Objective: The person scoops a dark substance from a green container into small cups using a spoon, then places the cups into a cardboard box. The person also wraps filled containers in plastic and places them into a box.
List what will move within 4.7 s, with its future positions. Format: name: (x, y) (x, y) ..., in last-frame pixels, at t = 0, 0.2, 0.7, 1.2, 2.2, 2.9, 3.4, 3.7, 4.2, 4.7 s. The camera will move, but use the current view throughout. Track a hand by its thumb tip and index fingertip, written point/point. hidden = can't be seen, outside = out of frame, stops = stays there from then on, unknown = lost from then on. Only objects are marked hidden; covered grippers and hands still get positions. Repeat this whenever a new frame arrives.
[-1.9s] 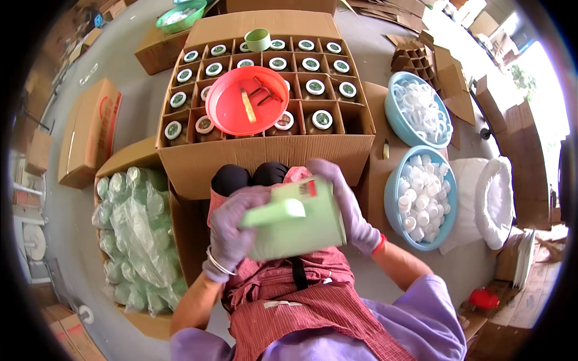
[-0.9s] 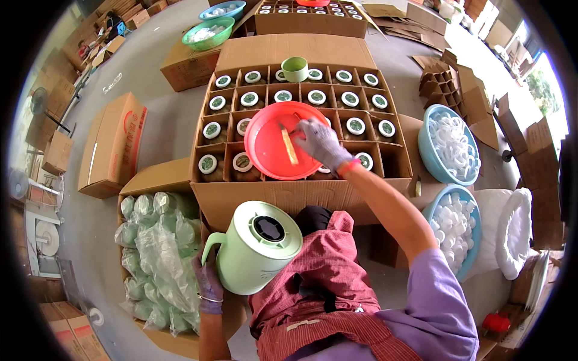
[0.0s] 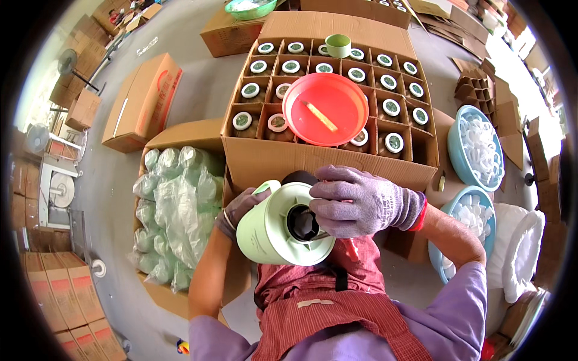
green thermos jug: (278, 226) (279, 226) (292, 233) (318, 247) (288, 185) (294, 175) (247, 151) (249, 143) (278, 146) (331, 234)
green cup lid: (338, 46) (338, 46) (338, 46) (338, 46) (338, 46) (338, 46) (338, 46) (342, 49) (349, 122) (353, 188)
red two-pronged wrench: (343, 239) (324, 243) (332, 224) (317, 150) (333, 113) stops
white plastic stopper: hidden hidden hidden hidden hidden (392, 197) (290, 132) (292, 119) hidden hidden
green thermos base with black plug: (303, 223) (306, 225) (322, 228) (323, 218) hidden hidden hidden hidden hidden hidden
left hand: (268, 196)/(284, 196) (270, 199)/(287, 198) (275, 203)/(280, 212) (283, 250)/(284, 229) (270, 211)/(285, 207) (288, 220)/(295, 223) (245, 183)/(249, 183) (246, 167)/(250, 165) (264, 178)/(271, 173) (301, 243)/(312, 227)
right hand: (332, 226)/(324, 218) (335, 234)/(327, 225) (325, 233)/(329, 219) (316, 166)/(326, 160) (456, 225)/(465, 220) (385, 199)/(396, 186) (352, 75)/(359, 59) (337, 61)/(347, 51) (344, 159)/(340, 106) (333, 173)/(333, 175)

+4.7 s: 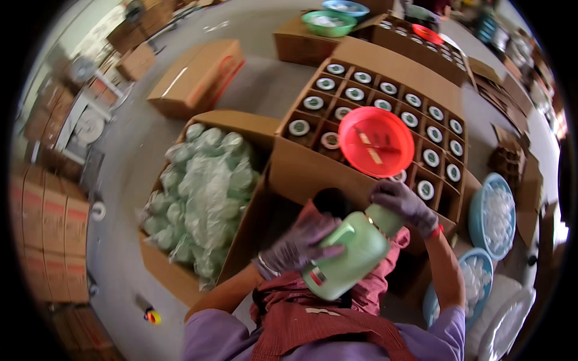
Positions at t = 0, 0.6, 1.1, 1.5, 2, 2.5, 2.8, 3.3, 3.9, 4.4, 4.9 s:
green thermos jug: (350, 254) (336, 274) (336, 274) (336, 274) (336, 274) (336, 274) (338, 277) (274, 237) (253, 157) (257, 151) (257, 151)
green thermos jug: hidden hidden hidden hidden hidden hidden hidden (236, 157) (236, 157) (237, 163) (233, 143)
green cup lid: (386, 217) (351, 238) (351, 238) (351, 238) (351, 238) (351, 238) (352, 241) (225, 229) (253, 150) (261, 150) (261, 150)
green cup lid: hidden hidden hidden hidden hidden hidden hidden (233, 147) (233, 147) (238, 156) (227, 134)
clear plastic bag: hidden (209, 167) (234, 144) (256, 91) (334, 141) (367, 221) (343, 262) (262, 238) (255, 153) stops
red plastic basin: (376, 142) (376, 142) (374, 138) (362, 122) stops
left hand: (325, 252)/(341, 239) (242, 151)/(237, 151) (222, 131)/(228, 128) (192, 56)/(221, 47) (321, 170)/(310, 156) (306, 258)/(309, 242) (286, 285)/(292, 273) (267, 263)/(268, 251) (270, 174)/(268, 172) (231, 163)/(230, 165) (214, 149)/(213, 140)
right hand: (374, 198)/(372, 200) (383, 188)/(382, 184) (395, 168)/(387, 169) (343, 168)/(362, 126) (359, 156)/(365, 147) (376, 273)/(387, 261) (349, 320)/(348, 313) (326, 250)/(315, 235) (303, 212)/(298, 201) (303, 217)/(298, 200) (297, 218)/(295, 201)

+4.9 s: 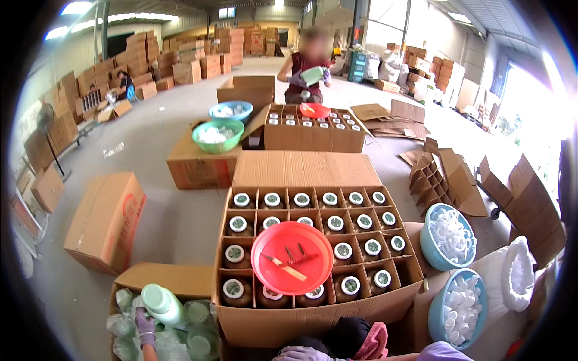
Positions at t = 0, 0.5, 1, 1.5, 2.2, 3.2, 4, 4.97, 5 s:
green thermos jug: (166, 308) outside outside outside outside (322, 358) (300, 352) stops
green cup lid: (155, 298) outside outside (306, 238) (312, 247) stops
yellow-handled knife: (287, 268) (287, 268) (287, 268) (287, 268) (277, 263) (390, 326) (372, 354) outside outside
left hand: (149, 317)/(145, 308) (253, 349)/(261, 339) outside/(303, 349) outside/(322, 347) outside/(342, 354) outside/(340, 353) outside/(343, 343) outside outside
right hand: outside outside/(307, 342) outside/(353, 332) (296, 252)/(307, 231) (277, 266)/(278, 260) (381, 325)/(362, 318) (376, 355)/(373, 346) outside outside

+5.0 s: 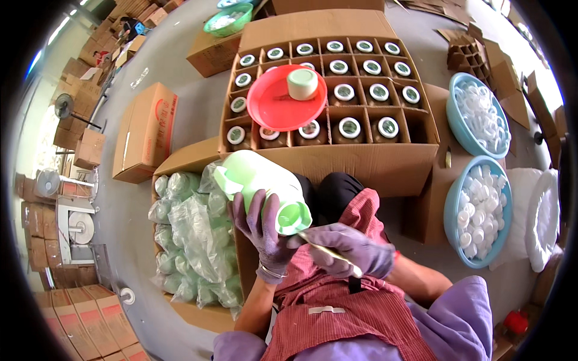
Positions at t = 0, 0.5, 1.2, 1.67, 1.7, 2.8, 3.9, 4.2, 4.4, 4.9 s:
green thermos jug: (263, 189) (226, 186) (329, 237) (329, 248) (329, 246) (330, 240) (330, 240) (330, 240) (330, 240) (310, 265)
yellow-handled knife: (327, 253) (297, 180) (270, 113) stops
green thermos base with black plug: hidden hidden (328, 212) (324, 221) (327, 220) (289, 151) (281, 109) stops
silvery glass thermos liner: (379, 95) (379, 95) (379, 95) (379, 95) (379, 95) (379, 95) (386, 124) (351, 123) (317, 145) (264, 252)
left hand: (306, 222)/(274, 197) (200, 230)/(181, 209) (279, 207)/(290, 203) (286, 207)/(302, 197) (290, 211)/(307, 200) (261, 160)/(280, 144) (315, 121)/(306, 104) (330, 126)/(352, 113) (283, 133)/(307, 120) (266, 266)/(261, 241)
right hand: (314, 231)/(316, 256) (275, 99)/(282, 103) (370, 210)/(370, 192) (347, 237)/(338, 202) (347, 237)/(337, 202) (312, 164)/(311, 121) (384, 130)/(388, 102) (355, 160)/(361, 110) (338, 234)/(331, 167) (356, 285)/(355, 257)

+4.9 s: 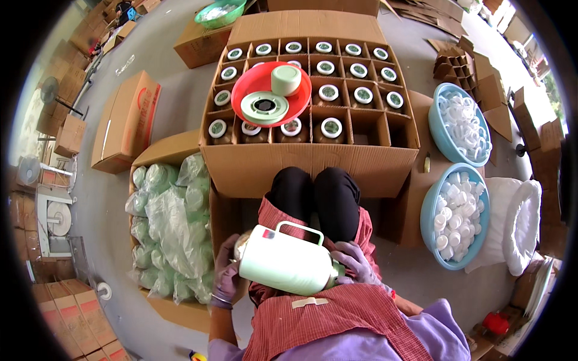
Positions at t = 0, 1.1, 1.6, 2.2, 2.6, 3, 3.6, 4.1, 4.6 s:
green thermos jug: (287, 261) (268, 249) (269, 235) (288, 212) (302, 239) (302, 239) (302, 239) (306, 248) (333, 252)
green thermos base with black plug: (265, 106) (265, 106) (265, 106) (265, 106) (259, 92) (275, 138) (295, 162) (301, 219) (370, 234)
silvery glass thermos liner: (242, 247) (282, 247) (280, 228) (285, 197) (300, 223) (300, 223) (300, 223) hidden hidden
left hand: (244, 261)/(238, 236) (245, 245)/(254, 233) (249, 233)/(259, 221) (287, 206)/(284, 187) (289, 185)/(288, 165) (237, 137)/(272, 123) (300, 197)/(297, 155) (304, 245)/(309, 214) (307, 234)/(308, 223)
right hand: (333, 282)/(333, 254) (286, 283)/(260, 223) (284, 263)/(272, 191) (321, 171)/(318, 153) (266, 101)/(266, 88) (295, 143)/(269, 130) (318, 163)/(316, 190) (296, 194)/(290, 188) (370, 246)/(379, 235)

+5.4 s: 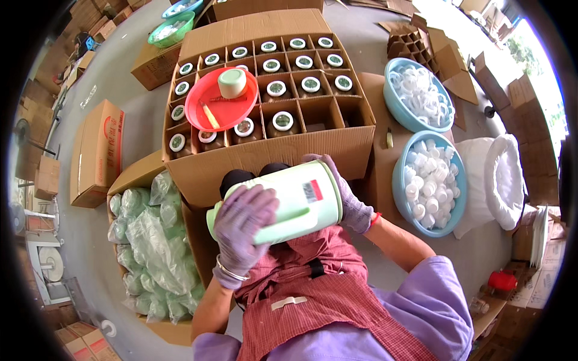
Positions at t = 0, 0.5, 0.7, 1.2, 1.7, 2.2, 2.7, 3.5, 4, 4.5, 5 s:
green thermos jug: (280, 205) (282, 209) (277, 198) (229, 210) (235, 219) (230, 217) (234, 227) (264, 236) (208, 223) (226, 198) (230, 192)
red two-pronged wrench: (224, 98) (224, 98) (224, 98) (224, 98) (232, 115) (246, 141) (265, 223) (232, 126) (229, 112) stops
green thermos base with black plug: (332, 191) (323, 189) (319, 182) (234, 179) (235, 194) (231, 193) (235, 216) (248, 197) hidden hidden hidden
left hand: (266, 219)/(274, 202) (249, 212)/(254, 191) (245, 205)/(254, 183) (185, 217)/(189, 209) (187, 211)/(202, 216) (188, 205)/(204, 208) (213, 199)/(226, 198) (224, 244)/(216, 227) (203, 244)/(201, 232) (226, 226)/(220, 213) (227, 226)/(231, 216)
right hand: (320, 161)/(302, 162) (318, 160)/(296, 149) (307, 163)/(301, 147) (231, 125)/(231, 114) (228, 104)/(226, 100) (232, 138)/(231, 136) (253, 220)/(242, 222) (235, 132)/(235, 124) (252, 88)/(250, 77) (416, 171)/(420, 155) (316, 190)/(307, 155)

